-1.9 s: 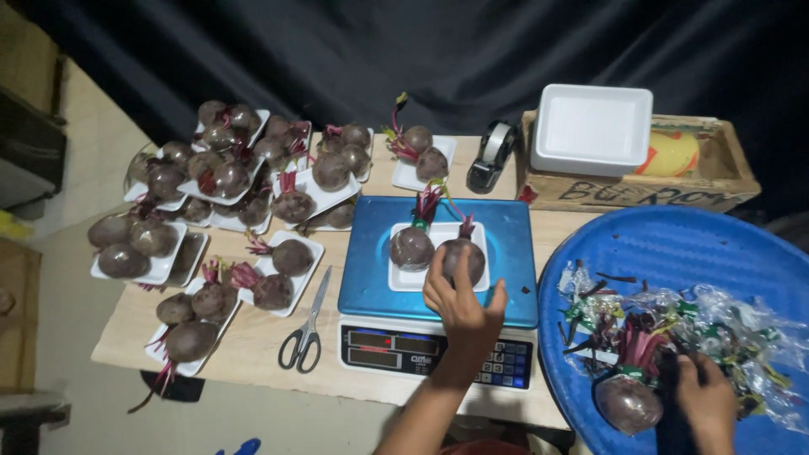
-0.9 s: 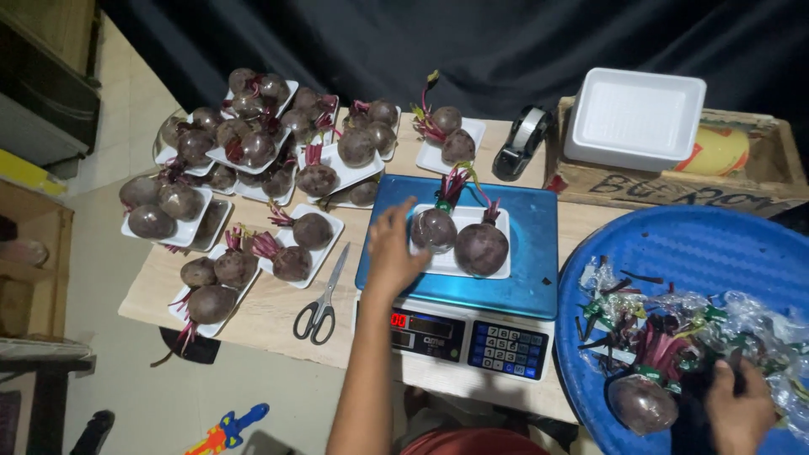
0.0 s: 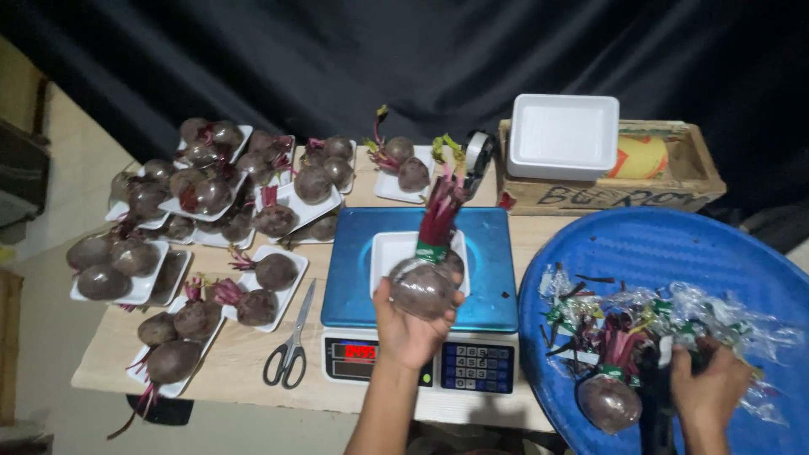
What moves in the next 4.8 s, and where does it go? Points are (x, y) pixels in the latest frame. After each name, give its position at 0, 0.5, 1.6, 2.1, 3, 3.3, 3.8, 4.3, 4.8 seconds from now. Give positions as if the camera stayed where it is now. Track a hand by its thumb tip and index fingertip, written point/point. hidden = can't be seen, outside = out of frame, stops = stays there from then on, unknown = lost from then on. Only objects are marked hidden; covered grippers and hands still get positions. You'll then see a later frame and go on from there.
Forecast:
plastic-wrapped beet with green tape and long stalks: (422, 286) (536, 325) (592, 331) (605, 340) (588, 324) (597, 326) (606, 331) (600, 335) (601, 337)
knife with a dark blade: (656, 379) hidden hidden hidden (660, 387) (704, 363) (684, 344) (672, 350) (684, 383)
left hand: (386, 280)/(445, 265) (522, 289)/(571, 305) (571, 324)/(577, 291) (591, 343)/(598, 308) (566, 308)/(570, 287) (575, 305)/(581, 288) (602, 320)/(594, 294) (602, 332)/(587, 294) (609, 360)/(587, 297)
right hand: (681, 346)/(701, 340) (624, 344)/(614, 326) (632, 324)/(632, 317) (646, 324)/(639, 330) (639, 383)/(662, 375) (689, 376)/(695, 371) (669, 371)/(666, 312) (663, 374)/(653, 310) (675, 371)/(640, 317)

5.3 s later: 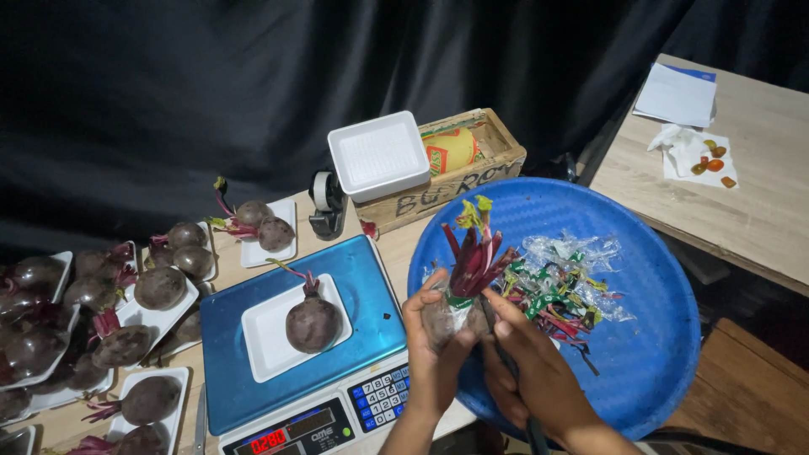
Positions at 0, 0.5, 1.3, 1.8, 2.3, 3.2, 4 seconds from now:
plastic-wrapped beet with green tape and long stalks: (454, 322) (454, 321) (459, 317) (452, 319) (468, 328) (468, 317) (476, 360)
knife with a dark blade: (499, 344) (498, 343) (503, 338) (493, 339) (518, 327) hidden hidden
left hand: (469, 331)/(440, 297) (471, 334)/(438, 299) (471, 329)/(443, 297) (472, 328)/(436, 305) (448, 318)/(451, 299) (473, 322)/(454, 297) (460, 338)/(479, 323)
right hand: (499, 322)/(478, 286) (495, 321)/(476, 285) (497, 315)/(478, 280) (490, 305)/(469, 283) (516, 305)/(481, 282) (487, 294)/(488, 292) (491, 287)/(490, 290)

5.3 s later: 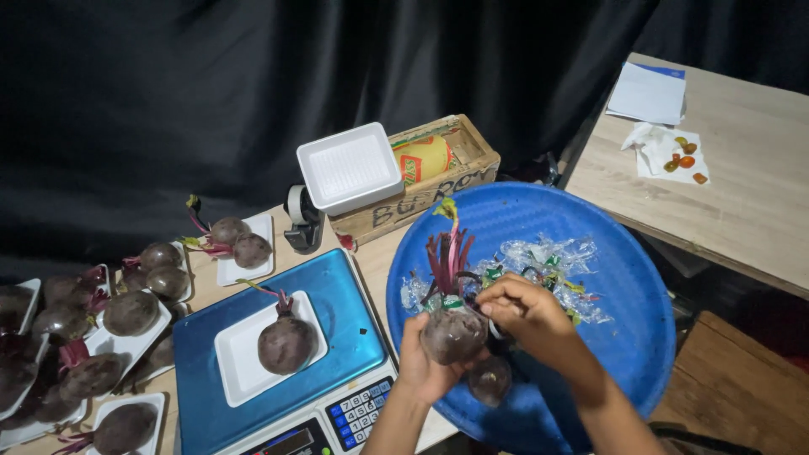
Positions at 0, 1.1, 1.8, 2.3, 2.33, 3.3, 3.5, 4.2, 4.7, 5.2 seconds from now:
plastic-wrapped beet with green tape and long stalks: (454, 334) (537, 310) (509, 304) (509, 304) (509, 304) (525, 309) (539, 307) (558, 311) (558, 310) (550, 313)
knife with a dark blade: hidden hidden hidden (553, 298) (549, 288) (567, 302) (585, 305) (602, 308) (596, 303) (583, 304)
left hand: (426, 313)/(469, 311) (544, 310)/(521, 285) (502, 298)/(491, 283) (505, 301)/(490, 283) (506, 300)/(491, 283) (551, 314)/(520, 286) (561, 316)/(535, 289) (578, 316)/(554, 289) (577, 310)/(556, 291) (567, 308)/(554, 294)
right hand: (482, 309)/(477, 304) (564, 285)/(563, 281) (535, 320)/(528, 318) (558, 315)/(555, 314) (565, 312)/(557, 302) (579, 314)/(552, 269) (597, 319)/(571, 278) (610, 320)/(581, 275) (603, 317)/(576, 268) (584, 317)/(564, 280)

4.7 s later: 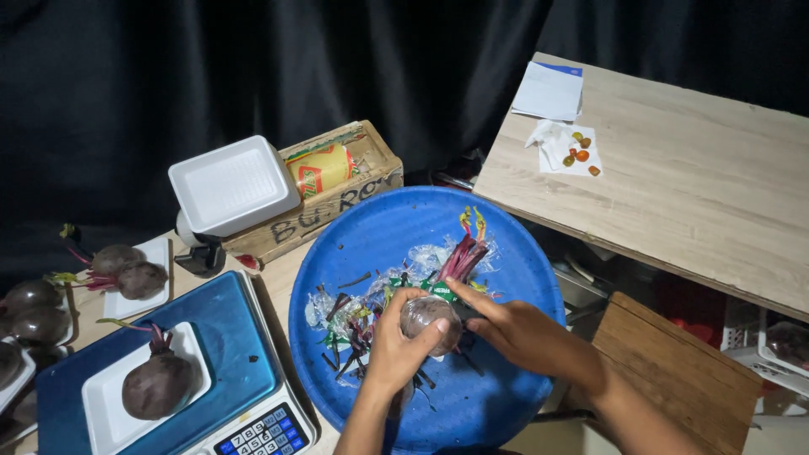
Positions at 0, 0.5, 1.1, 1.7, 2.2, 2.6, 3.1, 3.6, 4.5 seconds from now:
plastic-wrapped beet with green tape and long stalks: (430, 322) (423, 326) (418, 327) (414, 330) (430, 340) (416, 335) (410, 342) (409, 349) (414, 352)
knife with a dark blade: (465, 312) (456, 313) (459, 310) (448, 316) (462, 305) (463, 315) (456, 332) (449, 330) (459, 333)
left hand: (444, 322)/(431, 302) (436, 320)/(429, 306) (427, 318)/(424, 309) (425, 321)/(420, 315) (434, 331)/(429, 323) (424, 337)/(414, 305) (416, 342)/(414, 310) (421, 353)/(414, 325) (420, 344)/(419, 326)
right hand: (469, 326)/(448, 278) (456, 326)/(439, 290) (462, 319)/(439, 290) (452, 332)/(431, 292) (469, 310)/(448, 284) (472, 329)/(456, 290) (460, 348)/(449, 282) (461, 345)/(431, 304) (467, 345)/(430, 312)

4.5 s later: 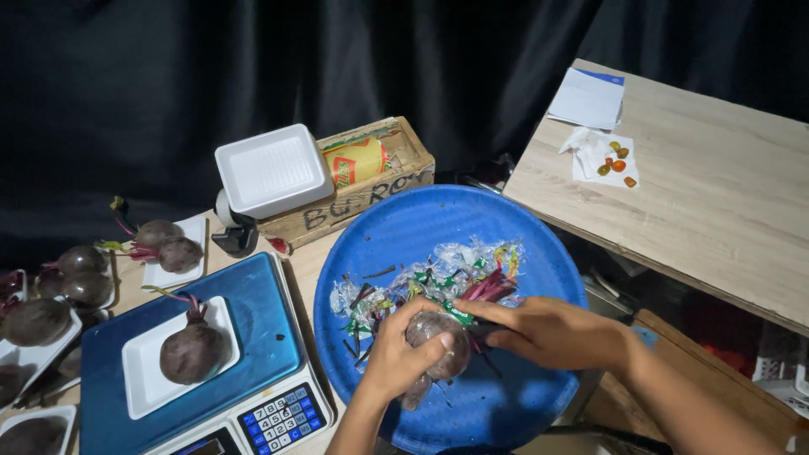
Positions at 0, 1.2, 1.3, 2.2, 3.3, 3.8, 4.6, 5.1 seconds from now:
plastic-wrapped beet with green tape and long stalks: (439, 343) (437, 314) (432, 315) (455, 307) (455, 322) (444, 311) (450, 315) (458, 311)
left hand: (446, 335)/(445, 319) (429, 311)/(436, 285) (424, 309)/(432, 283) (428, 293)/(423, 273) (427, 292)/(417, 300) (418, 296)/(417, 300) (431, 297)/(425, 295) (426, 304)/(426, 304)
right hand: (491, 341)/(456, 305) (451, 348)/(450, 332) (457, 342)/(451, 340) (448, 330)/(462, 276) (457, 342)/(458, 288) (434, 338)/(445, 281) (435, 338)/(462, 278) (439, 339)/(470, 277)

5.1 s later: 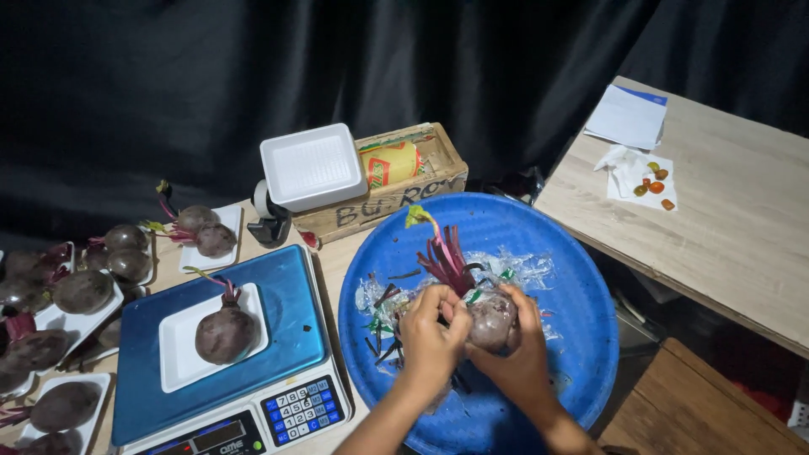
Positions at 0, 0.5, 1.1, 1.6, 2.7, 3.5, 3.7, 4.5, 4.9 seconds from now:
plastic-wrapped beet with green tape and long stalks: (489, 320) (499, 319) (497, 323) (489, 323) (429, 312) (452, 317) (452, 317) (437, 297) (446, 290)
knife with a dark blade: hidden hidden hidden hidden hidden (502, 324) (502, 322) (535, 324) (497, 340)
left hand: (457, 309)/(458, 310) (452, 277)/(464, 275) (479, 303)/(479, 289) (464, 306)/(467, 306) (441, 324)/(420, 279) (490, 353)/(439, 285) (492, 350)/(439, 283) (430, 326)/(430, 257) (432, 315)/(436, 254)
right hand: (467, 346)/(502, 287) (498, 338)/(513, 284) (498, 342)/(501, 289) (474, 347)/(495, 287) (515, 323)/(503, 312) (510, 348)/(496, 295) (511, 346)/(497, 294) (558, 340)/(518, 293) (510, 362)/(484, 310)

